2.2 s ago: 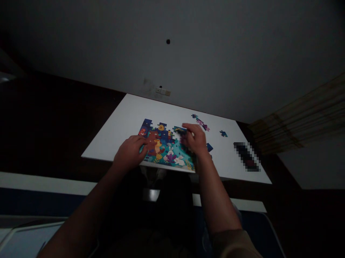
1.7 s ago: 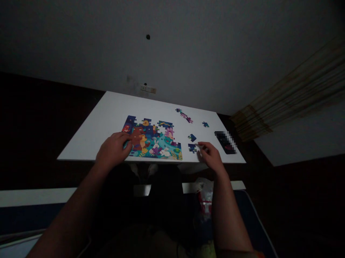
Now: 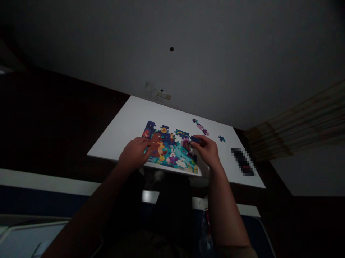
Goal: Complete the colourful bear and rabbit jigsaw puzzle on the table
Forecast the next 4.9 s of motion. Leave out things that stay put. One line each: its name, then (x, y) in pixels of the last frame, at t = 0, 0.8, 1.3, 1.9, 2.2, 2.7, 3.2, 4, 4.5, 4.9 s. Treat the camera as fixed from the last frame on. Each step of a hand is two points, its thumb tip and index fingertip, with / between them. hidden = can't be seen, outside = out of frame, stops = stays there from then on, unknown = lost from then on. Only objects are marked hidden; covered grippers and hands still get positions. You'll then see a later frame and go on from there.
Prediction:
dark blue jigsaw piece with leaves: (195, 140) (157, 126) stops
blue corner jigsaw piece: (208, 151) (208, 151) (208, 151) (208, 151) (209, 150) (206, 148) (192, 134) (193, 136) stops
purple jigsaw piece: (206, 133) (206, 133) (206, 133) (206, 133) (206, 133) (206, 133) (206, 133) (206, 132) (204, 136) (203, 139)
right hand: (192, 142)/(193, 137) (160, 126)/(158, 122) (159, 127)/(156, 127) (218, 136)/(212, 134) (209, 153)/(210, 150) (206, 149)/(206, 146) (193, 134)/(191, 132) (206, 132)/(208, 131) unknown

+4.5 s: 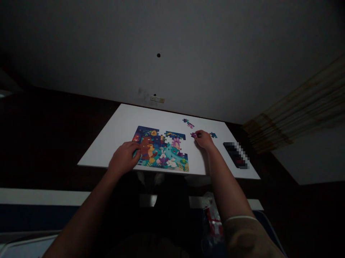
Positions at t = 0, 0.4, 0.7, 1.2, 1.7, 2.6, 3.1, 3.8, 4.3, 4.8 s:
purple jigsaw piece: (194, 134) (192, 138) (184, 137) (175, 141) (185, 146) (185, 147) (185, 147) (183, 146) (185, 151) (185, 150)

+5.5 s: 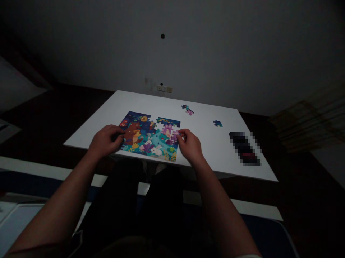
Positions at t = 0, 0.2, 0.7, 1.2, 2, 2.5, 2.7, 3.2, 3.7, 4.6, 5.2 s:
teal-blue jigsaw piece: (218, 123) (218, 123) (218, 123) (218, 123) (209, 123) (189, 126) (180, 127) (178, 127) (179, 127) (180, 127) (177, 128)
left hand: (122, 137)/(124, 134) (122, 137)/(124, 135) (121, 137)/(123, 133) (124, 135)/(124, 129) (122, 134)/(124, 130) (120, 134)/(121, 129) (117, 129)/(118, 125) (119, 114)/(115, 110) (129, 100)/(122, 96) (130, 97)/(125, 98) (131, 99)/(127, 97)
right hand: (179, 136)/(178, 133) (178, 137)/(177, 133) (176, 139)/(173, 137) (184, 134)/(181, 131) (206, 126)/(207, 124) unknown

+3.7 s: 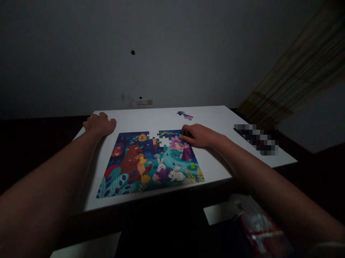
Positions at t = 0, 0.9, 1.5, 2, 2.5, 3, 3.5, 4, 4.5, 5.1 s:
teal-blue jigsaw piece: (185, 135) (185, 133) (182, 135) (182, 135) (172, 132) (157, 137) (161, 137) (161, 136) (151, 131) (151, 130)
left hand: (116, 119)/(103, 117) (115, 116)/(108, 118) (117, 118)/(110, 117) stops
right hand: (182, 138)/(183, 136) (189, 145)/(182, 136) (188, 144)/(177, 137) (188, 143)/(178, 137) (174, 138)/(170, 135) (160, 143)/(152, 140) (162, 142)/(154, 140) (162, 140)/(157, 135) (156, 132)/(154, 131) (154, 132)/(149, 127)

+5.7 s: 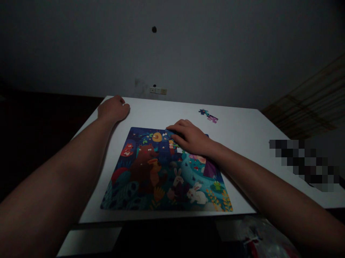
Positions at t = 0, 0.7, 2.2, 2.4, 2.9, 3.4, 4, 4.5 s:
teal-blue jigsaw piece: (170, 133) (173, 132) (212, 148) (213, 148) (213, 148) (210, 144) stops
right hand: (173, 136)/(165, 131) (175, 135)/(168, 127) (214, 146)/(212, 147) (213, 145)/(209, 145) (212, 146)/(209, 146) (208, 142)/(205, 141) (207, 141)/(203, 139) (209, 143)/(205, 141)

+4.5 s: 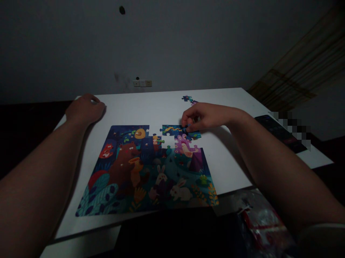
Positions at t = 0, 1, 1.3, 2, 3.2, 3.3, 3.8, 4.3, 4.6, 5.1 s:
right hand: (189, 132)/(185, 130) (185, 139)/(179, 135) (183, 136)/(181, 133) (183, 135)/(179, 133) (184, 135)/(180, 134) (184, 136)/(180, 134) (181, 138)/(180, 135) stops

